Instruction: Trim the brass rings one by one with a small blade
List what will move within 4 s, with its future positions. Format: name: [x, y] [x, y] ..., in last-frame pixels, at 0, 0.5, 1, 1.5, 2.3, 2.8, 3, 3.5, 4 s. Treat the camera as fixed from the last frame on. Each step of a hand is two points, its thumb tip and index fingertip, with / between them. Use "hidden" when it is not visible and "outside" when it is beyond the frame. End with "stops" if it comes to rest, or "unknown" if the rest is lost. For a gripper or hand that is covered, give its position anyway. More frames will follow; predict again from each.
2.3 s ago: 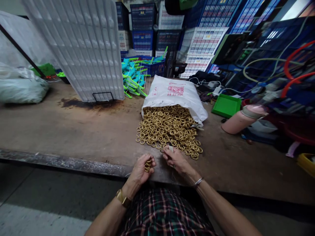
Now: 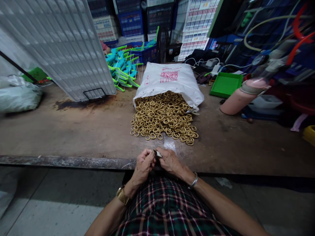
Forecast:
small blade with white handle: [158, 154] [157, 156] [154, 137] [155, 136] [157, 144] [157, 144] [157, 145] [156, 148] [152, 153]
brass ring: [155, 153] [153, 155] [146, 156] hidden hidden hidden hidden hidden hidden
left hand: [154, 151]/[153, 157] [154, 156]/[152, 162] [144, 153]/[147, 157] [143, 152]/[144, 155] [149, 148]/[151, 150] [151, 150]/[152, 152] [150, 151]/[151, 154] [146, 150]/[146, 154] [147, 152]/[147, 158]
right hand: [162, 158]/[156, 157] [160, 158]/[155, 157] [156, 138]/[154, 134] [156, 138]/[154, 136] [151, 144]/[154, 150] [150, 147]/[152, 150] [150, 147]/[152, 151] [152, 148]/[152, 153] [155, 155]/[151, 156]

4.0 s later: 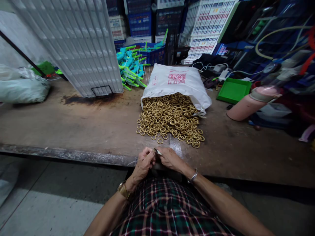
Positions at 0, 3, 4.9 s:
small blade with white handle: [158, 152] [172, 148] [183, 132]
right hand: [161, 155]/[156, 156] [173, 148]/[167, 146] [182, 132]/[183, 132]

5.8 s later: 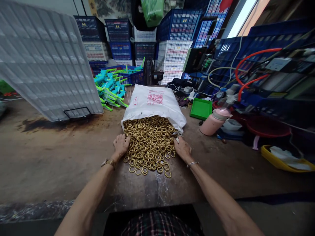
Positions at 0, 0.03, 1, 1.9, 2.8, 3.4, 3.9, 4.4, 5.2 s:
small blade with white handle: [177, 139] [176, 139] [167, 146] [169, 167] [158, 172] [158, 175] [151, 185] [150, 183] [175, 178]
brass ring: hidden hidden hidden hidden [150, 178] [149, 184] [147, 184] [146, 184] hidden
right hand: [175, 140]/[177, 139] [174, 140]/[176, 139] [165, 148]/[165, 141] [167, 169]/[163, 165] [151, 171]/[152, 180] [151, 176]/[152, 183] [155, 190]/[149, 189] [153, 185]/[150, 185] [172, 180]/[172, 177]

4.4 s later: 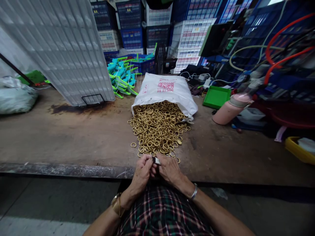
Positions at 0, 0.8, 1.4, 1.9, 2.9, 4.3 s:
small blade with white handle: [156, 161] [180, 159] [174, 158] [166, 159] [161, 164] hidden
brass ring: [177, 160] [176, 160] [166, 160] [159, 162] [158, 164] [163, 168]
left hand: [154, 157]/[154, 160] [155, 162]/[153, 164] [161, 164]/[160, 164] [160, 162]/[160, 166] [159, 161]/[158, 168] [162, 168]/[162, 177]
right hand: [159, 162]/[156, 162] [177, 160]/[178, 158] [166, 159]/[168, 162] [160, 159]/[163, 166] [166, 169]/[160, 167] unknown

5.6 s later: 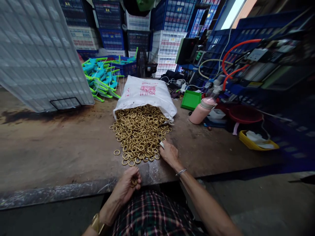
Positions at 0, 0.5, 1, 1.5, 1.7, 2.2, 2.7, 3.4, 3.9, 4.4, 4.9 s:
small blade with white handle: [161, 145] [154, 157] [150, 161] [149, 162] [149, 162] [149, 163] [142, 170] [151, 160] [163, 143] [167, 144] [151, 169]
brass ring: hidden [149, 162] [143, 165] [141, 165] [141, 166] [142, 166] [139, 168] [145, 172] [141, 172] hidden hidden
brass ring with filled centre: [162, 144] [162, 144] [162, 144] [162, 144] [162, 144] [162, 144] [162, 144] [162, 144] [162, 143] [163, 143] [144, 171]
left hand: [139, 167]/[137, 173] [147, 160]/[147, 164] [141, 164]/[143, 168] [141, 166]/[142, 174] [141, 166]/[141, 174] [140, 166]/[141, 173] [140, 166]/[140, 170] [144, 172]/[144, 180] [141, 170]/[141, 174] [139, 169]/[139, 177] [141, 165]/[144, 167]
right hand: [162, 147]/[162, 146] [152, 157]/[151, 158] [144, 160]/[145, 168] [142, 163]/[143, 167] [142, 164]/[142, 167] [146, 164]/[144, 167] [147, 172]/[142, 171] [154, 164]/[150, 162] [163, 143]/[163, 141] [166, 145]/[165, 145] [147, 169]/[145, 168]

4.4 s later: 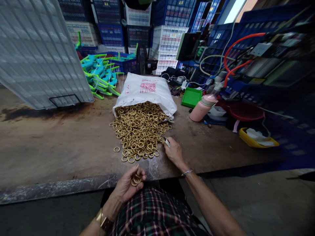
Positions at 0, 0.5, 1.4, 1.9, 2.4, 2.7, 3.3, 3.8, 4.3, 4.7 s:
small blade with white handle: [167, 142] [150, 165] [160, 154] [150, 159] [149, 161] [148, 161] [149, 160] [142, 168] [153, 158] [164, 146]
handful of brass rings: [136, 179] [139, 177] [141, 179] [132, 170] [133, 173] [133, 173] hidden hidden [134, 178] [136, 181]
brass ring with filled centre: [162, 140] [144, 167] hidden hidden hidden hidden hidden hidden hidden [134, 181]
brass ring: hidden hidden [154, 156] [141, 161] [142, 165] [141, 166] [142, 166] [139, 167] [144, 172] hidden
left hand: [139, 165]/[138, 173] [141, 162]/[144, 164] [146, 166]/[146, 166] [140, 165]/[140, 171] [142, 167]/[142, 171] [142, 167]/[142, 169] [140, 167]/[140, 171] [139, 166]/[140, 169] [144, 170]/[143, 177] [140, 166]/[142, 173]
right hand: [166, 143]/[164, 143] [147, 166]/[144, 164] [156, 155]/[156, 156] [142, 160]/[144, 164] [143, 160]/[146, 166] [143, 161]/[146, 167] [144, 160]/[145, 167] [145, 171]/[141, 171] [155, 161]/[151, 158] [164, 146]/[164, 143]

